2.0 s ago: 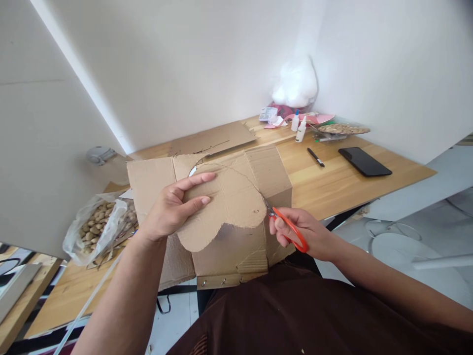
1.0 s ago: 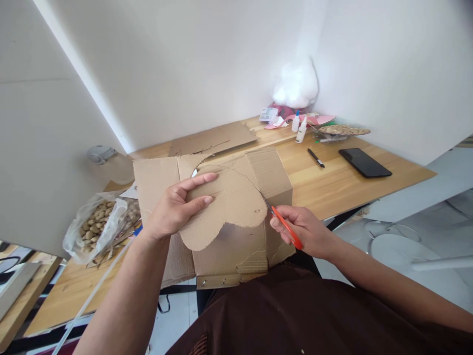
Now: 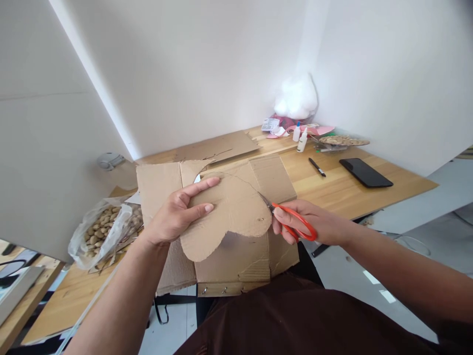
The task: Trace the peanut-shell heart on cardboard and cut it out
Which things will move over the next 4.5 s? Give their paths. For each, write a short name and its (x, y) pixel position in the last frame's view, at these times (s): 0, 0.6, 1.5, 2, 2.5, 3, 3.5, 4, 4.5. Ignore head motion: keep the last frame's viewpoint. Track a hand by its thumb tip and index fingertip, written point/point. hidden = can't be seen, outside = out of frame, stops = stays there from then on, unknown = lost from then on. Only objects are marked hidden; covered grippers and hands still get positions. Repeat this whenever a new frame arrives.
red-handled scissors: (288, 218) (286, 216) (285, 208) (288, 211) (291, 208) (290, 194) (276, 205) (281, 197) (280, 197)
right hand: (271, 210)/(279, 234) (272, 215)/(286, 228) (269, 202)/(281, 225) (272, 210)/(289, 222) (276, 198)/(285, 228) (270, 188)/(285, 217) (267, 200)/(269, 222) (269, 192)/(283, 214) (263, 195)/(281, 211)

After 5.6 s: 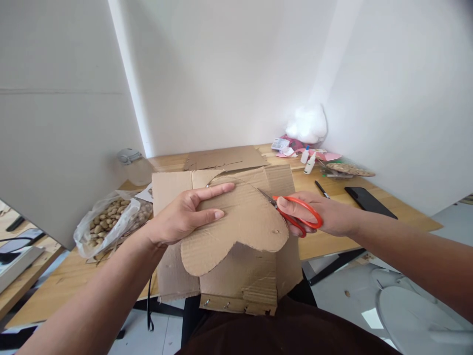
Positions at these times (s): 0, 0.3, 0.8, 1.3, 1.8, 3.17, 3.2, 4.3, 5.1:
cardboard heart: (235, 223) (233, 223) (232, 224) (233, 224) (233, 226) (232, 227) (231, 227) (228, 229) (228, 229)
left hand: (226, 212)/(232, 185) (223, 212)/(230, 185) (222, 214)/(230, 186) (222, 214)/(230, 186) (224, 213)/(232, 186) (220, 214)/(230, 184) (220, 214)/(229, 184) (217, 206)/(228, 185) (217, 205)/(229, 185)
right hand: (276, 203)/(297, 230) (274, 206)/(290, 225) (275, 211)/(291, 227) (274, 216)/(291, 226) (276, 198)/(294, 229) (271, 213)/(287, 219) stops

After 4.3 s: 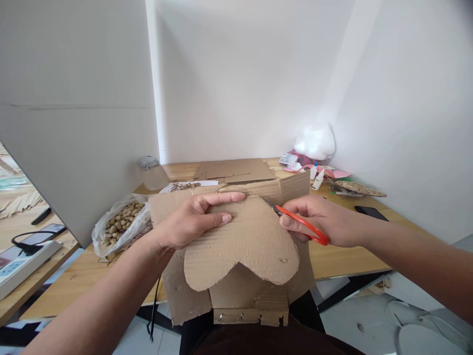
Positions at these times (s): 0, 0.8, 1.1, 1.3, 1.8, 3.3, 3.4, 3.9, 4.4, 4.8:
red-handled scissors: (297, 221) (298, 221) (297, 219) (297, 218) (305, 220) (296, 213) (296, 213) (295, 214) (292, 212) (289, 211)
right hand: (280, 223)/(297, 233) (280, 225)/(297, 233) (279, 225)/(293, 231) (279, 223)/(293, 230) (287, 225)/(303, 235) (276, 219)/(292, 225) (276, 217)/(291, 224) (276, 218)/(291, 224) (273, 220)/(287, 223) (270, 220)/(288, 222)

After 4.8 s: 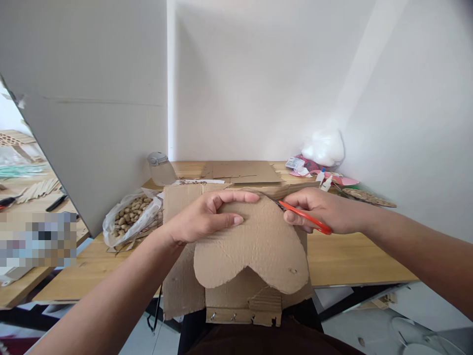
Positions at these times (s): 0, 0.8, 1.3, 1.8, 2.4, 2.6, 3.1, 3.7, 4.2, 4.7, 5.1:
red-handled scissors: (301, 214) (300, 214) (297, 210) (293, 210) (284, 206) (283, 205) (280, 204) (280, 203) (288, 193) (312, 232) (329, 279)
cardboard heart: (250, 240) (248, 242) (249, 245) (247, 241) (242, 234) (242, 234) (246, 234) (243, 232) (238, 238) (190, 267) (186, 289)
creased cardboard sheet with heart-shaped cut: (239, 257) (238, 255) (238, 256) (237, 253) (235, 250) (235, 250) (235, 250) (235, 248) (243, 251) stops
left hand: (244, 218)/(258, 198) (242, 221)/(258, 200) (246, 223)/(265, 203) (247, 223)/(268, 206) (242, 217)/(263, 202) (241, 216)/(261, 203) (244, 217)/(262, 203) (242, 215)/(261, 203) (233, 222)/(249, 210) (183, 248)/(186, 232) (180, 269)/(182, 254)
right hand: (282, 222)/(299, 225) (280, 222)/(296, 224) (279, 221)/(297, 221) (276, 223)/(296, 213) (268, 215)/(287, 209) (267, 213)/(287, 208) (264, 212)/(282, 210) (264, 209)/(282, 211) (276, 199)/(288, 204) (303, 234)/(309, 240) (315, 279)/(324, 290)

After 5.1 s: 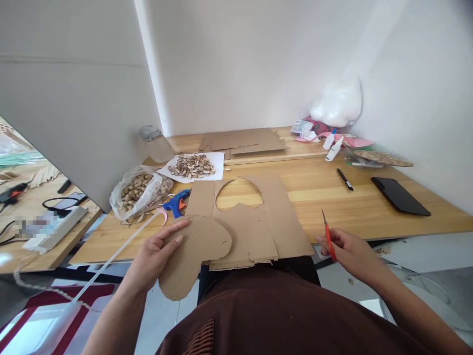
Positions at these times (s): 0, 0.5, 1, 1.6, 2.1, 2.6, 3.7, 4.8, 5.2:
red-handled scissors: (328, 238) (335, 233) (344, 207) (336, 208) (341, 208) (338, 205) (311, 134) (266, 175) (268, 171)
cardboard heart: (194, 251) (210, 249) (227, 231) (222, 229) (220, 225) (215, 218) (259, 179) (256, 197) (256, 196)
creased cardboard sheet with heart-shaped cut: (245, 220) (252, 211) (269, 198) (272, 190) (276, 189) (279, 186) (276, 117) (257, 135) (257, 135)
left hand: (185, 236)/(187, 223) (203, 234)/(204, 225) (216, 222)/(217, 215) (207, 220)/(208, 217) (204, 221)/(205, 211) (205, 218)/(199, 204) (244, 176)/(242, 172) (248, 183)/(248, 190) (246, 181)/(243, 192)
right hand: (315, 238)/(323, 247) (315, 228)/(326, 237) (328, 200)/(333, 208) (317, 203)/(323, 206) (320, 203)/(328, 207) (325, 194)/(327, 200) (294, 129)/(294, 134) (257, 179)/(264, 182) (259, 173)/(264, 182)

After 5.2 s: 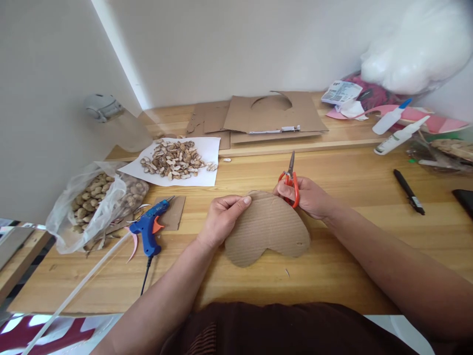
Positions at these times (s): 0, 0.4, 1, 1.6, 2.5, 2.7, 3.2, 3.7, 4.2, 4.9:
red-handled scissors: (290, 183) (302, 174) (282, 187) (284, 194) (288, 196) stops
cardboard heart: (267, 227) (254, 197) (232, 193) (235, 195) (236, 196) stops
left hand: (251, 200)/(245, 215) (226, 187)/(237, 190) (234, 190)/(224, 179) (236, 192)/(226, 180) (237, 192)/(227, 181) (237, 193)/(227, 181) (238, 193)/(228, 182) (238, 193)/(227, 181) (238, 192)/(229, 182) (238, 192)/(231, 183)
right hand: (274, 188)/(280, 200) (281, 176)/(288, 184) (266, 193)/(274, 196) (274, 197)/(284, 210) (281, 204)/(290, 206) (281, 204)/(291, 206) (277, 202)/(290, 207) (278, 198)/(297, 204) (279, 195)/(298, 204) (279, 195)/(295, 205)

